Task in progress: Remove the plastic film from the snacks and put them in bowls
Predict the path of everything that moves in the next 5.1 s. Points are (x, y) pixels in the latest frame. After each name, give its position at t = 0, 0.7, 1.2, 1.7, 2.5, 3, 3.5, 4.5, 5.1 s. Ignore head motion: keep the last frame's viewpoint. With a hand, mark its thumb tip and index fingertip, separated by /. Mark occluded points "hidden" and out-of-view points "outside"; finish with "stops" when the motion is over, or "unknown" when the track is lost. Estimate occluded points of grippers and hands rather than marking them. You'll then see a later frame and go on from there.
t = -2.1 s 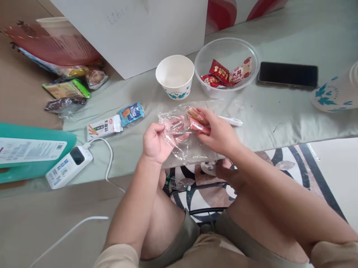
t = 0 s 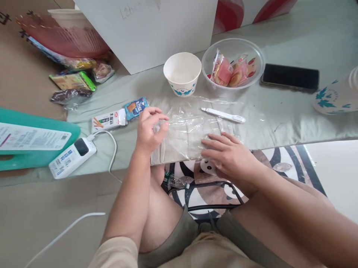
clear plastic film: (187, 134) (201, 128) (198, 126) (197, 133) (198, 137) (198, 144) (243, 146) (203, 141) (198, 136)
left hand: (169, 124)/(169, 122) (172, 129)/(162, 129) (165, 120)/(162, 131) (168, 129)/(163, 132) (191, 159)/(191, 128) (197, 159)/(203, 139) (187, 141)/(199, 135) (189, 127)/(188, 130) (190, 128)/(183, 106)
right hand: (211, 160)/(202, 156) (241, 107)/(237, 113) (233, 110)/(230, 121) (233, 118)/(238, 131) (207, 145)/(207, 124) (212, 151)/(210, 154) (250, 144)/(241, 105) (223, 122)/(217, 126) (208, 138)/(208, 124)

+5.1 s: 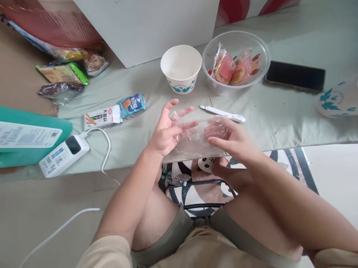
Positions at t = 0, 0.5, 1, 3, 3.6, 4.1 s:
clear plastic film: (196, 136) (200, 136) (202, 124) hidden (182, 75) (182, 75)
blue snack packet: (132, 105) (132, 105) (132, 105) hidden (133, 105) (164, 117)
left hand: (188, 128)/(181, 104) (190, 126)/(189, 123) (183, 122)/(175, 111) (191, 55)/(198, 48) (141, 107)/(137, 105) (151, 108)/(158, 111)
right hand: (206, 139)/(206, 125) (217, 129)/(214, 126) (215, 126)/(218, 124) (206, 128)/(207, 134) (187, 134)/(191, 140) (215, 121)/(215, 112)

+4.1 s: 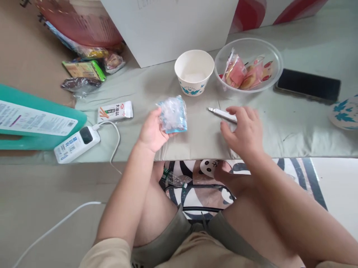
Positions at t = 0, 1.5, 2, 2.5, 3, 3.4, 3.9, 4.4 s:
blue snack packet: (173, 115) (203, 128) (192, 117) (195, 121) (194, 129) (194, 129) (201, 126) (197, 127)
clear plastic film: (173, 115) (203, 127) (205, 130) (208, 124) (197, 128) (197, 128) (201, 122) (194, 121)
white craft knife: (225, 115) (235, 112) stops
left hand: (162, 106)/(167, 110) (198, 115)/(205, 112) (181, 107)/(190, 104) (189, 125)/(193, 122) (163, 113)/(160, 117) (184, 115)/(182, 119) (167, 109)/(165, 111) (172, 113)/(170, 119)
right hand: (222, 123)/(223, 115) (216, 128)/(215, 111) (222, 131)/(215, 133) (228, 134)/(226, 136) (235, 132)/(235, 130) (224, 126)/(220, 126) (250, 114)/(245, 110) (211, 132)/(204, 133)

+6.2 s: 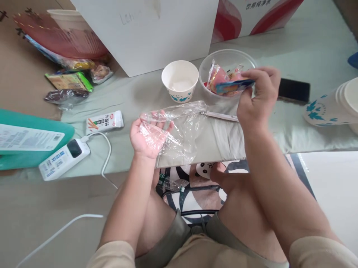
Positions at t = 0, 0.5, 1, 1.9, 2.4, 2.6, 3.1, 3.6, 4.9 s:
clear plastic film: (175, 132) (176, 145) (188, 128) (179, 138) (180, 141) (183, 143) (178, 161) (196, 138) (188, 141)
left hand: (144, 114)/(152, 123) (153, 118)/(163, 120) (160, 120)/(159, 123) (143, 133)/(136, 122) (135, 133)/(132, 139) (146, 125)/(139, 128) (183, 149)/(177, 145) (183, 125)/(187, 130) (177, 139)/(168, 124)
right hand: (250, 89)/(241, 75) (197, 133)/(193, 122) (214, 108)/(215, 118) (216, 133)/(221, 112) (229, 132)/(231, 137) (222, 127)/(222, 120) (189, 154)/(185, 135) (201, 131)/(206, 136) (206, 126)/(204, 114)

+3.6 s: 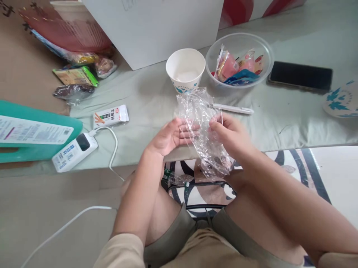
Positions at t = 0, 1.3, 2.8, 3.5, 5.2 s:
clear plastic film: (202, 130) (193, 134) (204, 122) (186, 53) hidden
white snack packet: (111, 116) (111, 116) (111, 116) (111, 116) (176, 103)
left hand: (189, 115)/(192, 122) (182, 132)/(173, 116) (205, 127)/(203, 119) (171, 114)/(170, 115) unknown
right hand: (207, 122)/(213, 128) (213, 116)/(211, 105) (203, 125)/(209, 124) (192, 64)/(195, 35) (171, 103)/(165, 107)

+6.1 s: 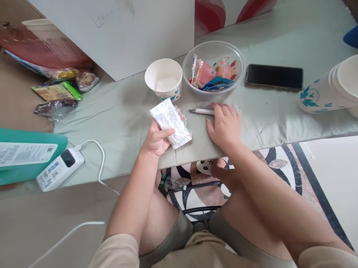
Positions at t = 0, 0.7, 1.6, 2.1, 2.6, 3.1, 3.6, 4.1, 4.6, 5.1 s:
white snack packet: (171, 124) (175, 125) (144, 118) (179, 130) (175, 132) (178, 132) (179, 130) (176, 129) stops
clear plastic film: (171, 123) (175, 124) (146, 117) (179, 128) (165, 129) (178, 133) (175, 147) (172, 144) (161, 149) (161, 146)
white craft knife: (206, 112) (175, 128) (182, 135) (207, 124) stops
left hand: (177, 130)/(168, 106) (178, 130)/(166, 110) (142, 118)/(129, 104) (177, 137)/(173, 123) (141, 125)/(140, 124) (152, 135)/(151, 127) (157, 159)/(161, 159) (150, 136)/(141, 120) (139, 130)/(140, 130) (141, 126)/(139, 129)
right hand: (209, 118)/(209, 107) (176, 133)/(178, 139) (188, 140)/(188, 143) (195, 130)/(194, 119) (200, 133)/(192, 136) (209, 127)/(200, 122) (195, 143)/(194, 140) (171, 147)/(163, 147) (174, 141)/(162, 126) (181, 136)/(171, 125)

